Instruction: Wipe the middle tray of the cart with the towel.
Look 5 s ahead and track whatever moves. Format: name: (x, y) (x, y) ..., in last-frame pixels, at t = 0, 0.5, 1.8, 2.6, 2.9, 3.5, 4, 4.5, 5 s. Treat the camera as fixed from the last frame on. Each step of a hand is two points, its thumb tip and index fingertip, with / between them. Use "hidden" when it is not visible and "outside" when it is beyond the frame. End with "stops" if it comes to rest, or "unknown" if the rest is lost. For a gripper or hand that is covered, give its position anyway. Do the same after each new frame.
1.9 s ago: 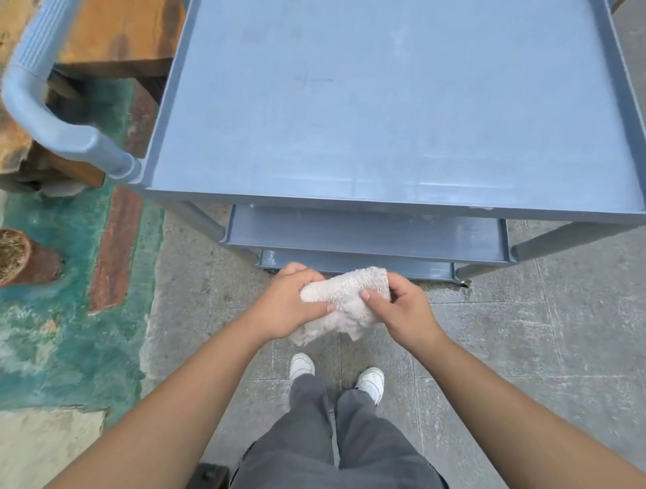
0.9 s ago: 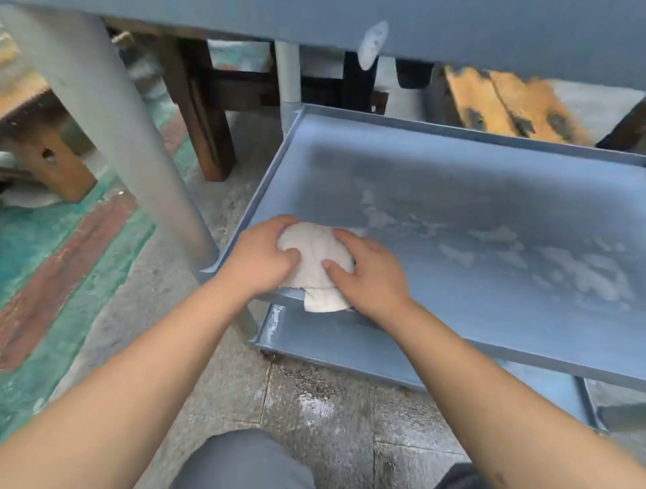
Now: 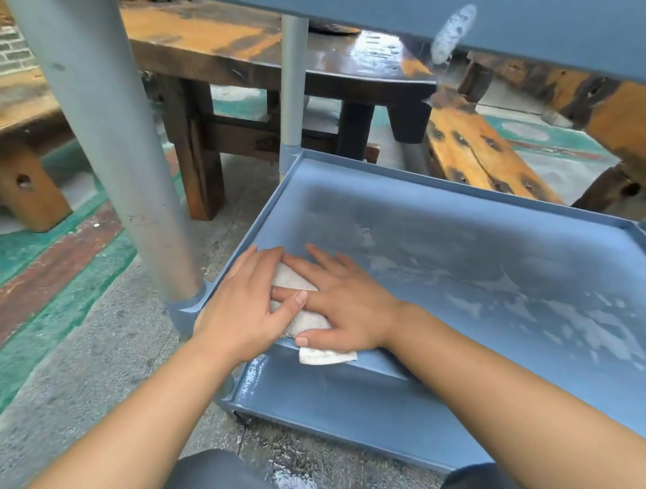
white towel: (306, 315) (287, 247) (310, 174) (354, 183) (358, 202) (353, 277) (382, 339) (399, 305) (415, 292)
left hand: (303, 293)/(283, 249) (310, 306)/(271, 253) (325, 284)/(295, 232) (324, 279)/(296, 243) (321, 276)/(296, 242) (303, 256)/(300, 248) (310, 262)/(300, 252) (318, 267)/(300, 248) (326, 276)/(308, 251)
right hand: (294, 333)/(269, 284) (284, 254)/(268, 231) (305, 168)/(310, 155) (360, 186)/(359, 171) (351, 193)/(353, 193) (330, 258)/(322, 259) (346, 309)/(339, 295) (378, 337)/(353, 318) (370, 313)/(382, 274)

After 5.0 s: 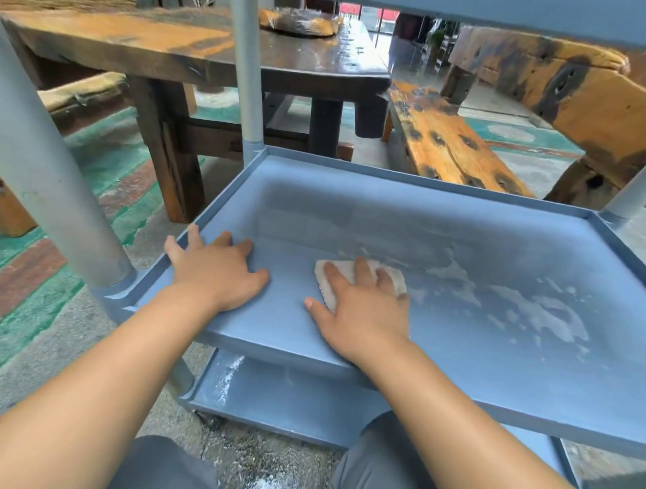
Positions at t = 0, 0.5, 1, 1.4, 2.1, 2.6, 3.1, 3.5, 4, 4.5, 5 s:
white towel: (355, 278) (332, 272) (389, 189) (474, 218) (424, 230) (465, 316) (476, 308) (511, 334) (570, 345) (574, 341) (529, 263)
left hand: (267, 266)/(255, 242) (291, 265)/(289, 238) (301, 271)/(289, 236) (304, 271)/(291, 238) (314, 264)/(300, 233) (314, 264)/(302, 233) (311, 264)/(300, 234) (290, 264)/(284, 237) (359, 273)/(336, 246) (510, 339)/(474, 284) (509, 338)/(479, 279)
right hand: (307, 300)/(325, 263) (341, 297)/(318, 276) (399, 192)/(387, 180) (464, 202)/(470, 192) (414, 220)/(418, 216) (436, 318)/(425, 311) (449, 333)/(456, 302) (531, 378)/(501, 342) (574, 356)/(593, 334) (539, 342)/(588, 314) (517, 272)/(537, 232)

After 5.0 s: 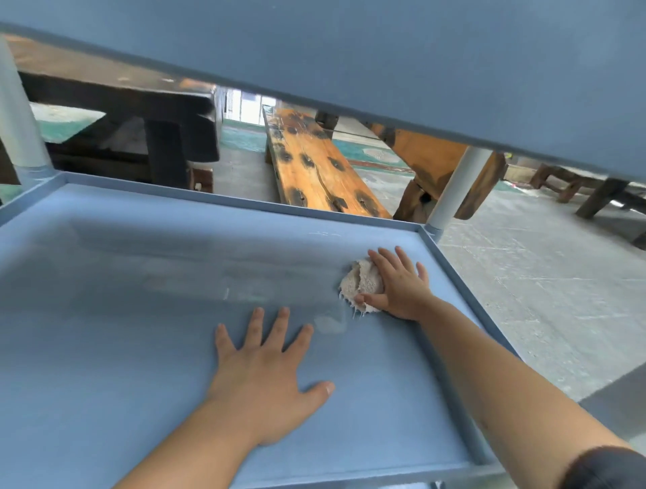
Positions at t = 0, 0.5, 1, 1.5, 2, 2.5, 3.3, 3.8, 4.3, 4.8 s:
white towel: (364, 284) (367, 271) (340, 251) (279, 280) (313, 348) (338, 377) (367, 269) (354, 261) (347, 335) (463, 466)
left hand: (328, 382)/(306, 314) (328, 381)/(310, 314) (328, 383)/(311, 316) (322, 372)/(303, 332) (263, 326)/(266, 330) (268, 334)/(265, 334) (276, 332)/(269, 330) (278, 333)/(271, 329) (279, 334)/(272, 329) (276, 338)/(273, 330)
right hand: (352, 296)/(370, 252) (356, 242)/(381, 248) (327, 240)/(325, 240) (249, 267)/(244, 263) (292, 336)/(289, 318) (340, 409)/(326, 362) (371, 257)/(365, 251) (332, 263)/(341, 260) (338, 370)/(324, 328) outside/(443, 456)

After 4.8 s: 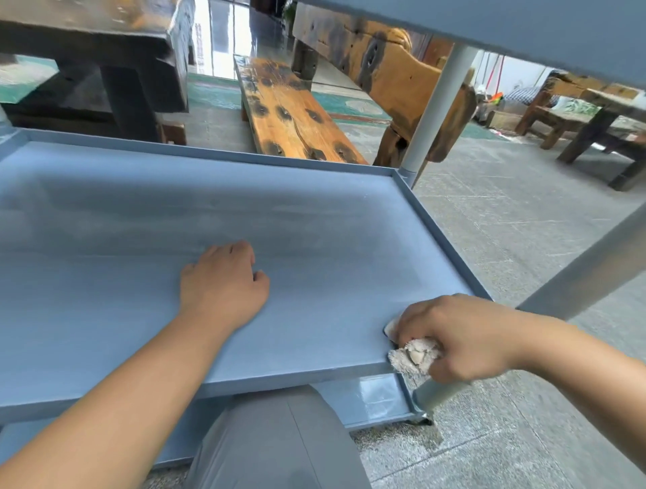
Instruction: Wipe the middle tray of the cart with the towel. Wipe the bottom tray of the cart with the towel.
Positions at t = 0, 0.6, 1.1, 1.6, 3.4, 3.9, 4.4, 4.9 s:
white towel: (414, 354) (421, 289) (287, 324) (31, 362) hidden (245, 393) (248, 392) (319, 342)
left hand: (254, 271)/(250, 264) (262, 273)/(250, 278) (262, 299)/(254, 279) outside unknown
right hand: (431, 375)/(399, 350) (410, 302)/(424, 281) (278, 340)/(298, 314) outside/(54, 349) unknown

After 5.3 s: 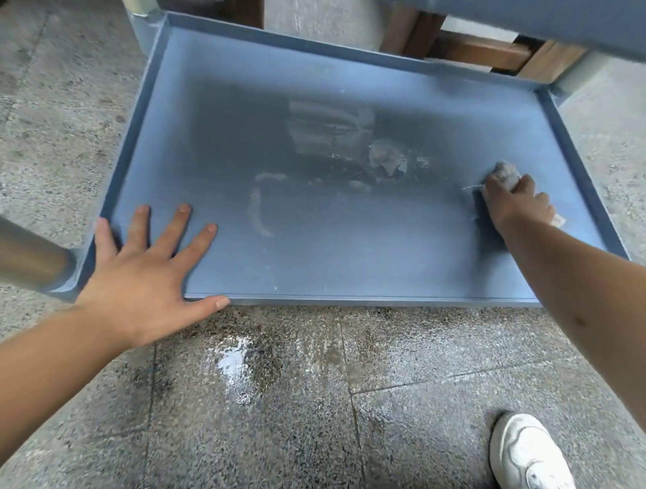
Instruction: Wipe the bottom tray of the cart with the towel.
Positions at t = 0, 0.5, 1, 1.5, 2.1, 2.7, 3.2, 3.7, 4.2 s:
white towel: (513, 187) (358, 148) (195, 225) (267, 226) (541, 214) (266, 145) (227, 230) (174, 345) (457, 305)
left hand: (226, 296)/(212, 231) (229, 296)/(188, 209) (194, 260)/(139, 190) (193, 253)/(159, 198) (201, 253)/(147, 200) (178, 227)/(120, 170) (109, 168)/(106, 163) (147, 184)/(134, 181) (211, 245)/(188, 211)
right hand: (491, 182)/(514, 189) (339, 134)/(343, 133) (179, 255)/(177, 215) (282, 234)/(282, 176) (534, 221)/(569, 208) (267, 148)/(274, 156) (107, 226)/(128, 234) (185, 357)/(169, 349) (472, 286)/(463, 254)

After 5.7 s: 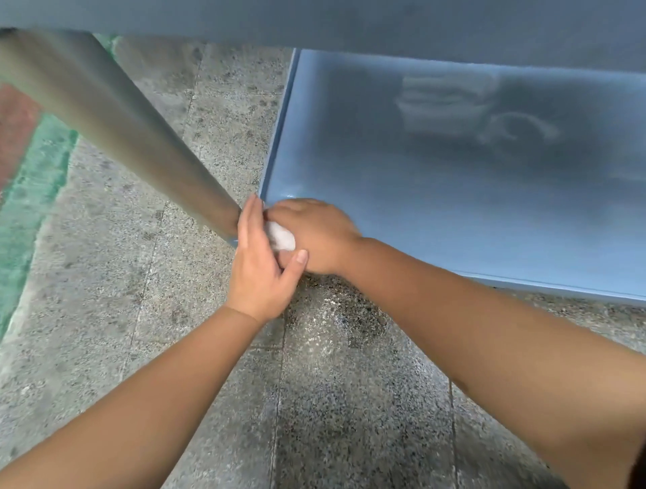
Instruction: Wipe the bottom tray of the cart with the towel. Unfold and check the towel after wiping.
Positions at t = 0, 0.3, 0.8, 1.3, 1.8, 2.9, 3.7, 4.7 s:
white towel: (280, 237) (402, 268) outside outside outside hidden hidden hidden
left hand: (304, 240)/(256, 199) (317, 239)/(273, 197) (376, 238)/(346, 201) outside outside unknown
right hand: (271, 254)/(264, 225) (419, 292)/(398, 246) outside outside outside unknown

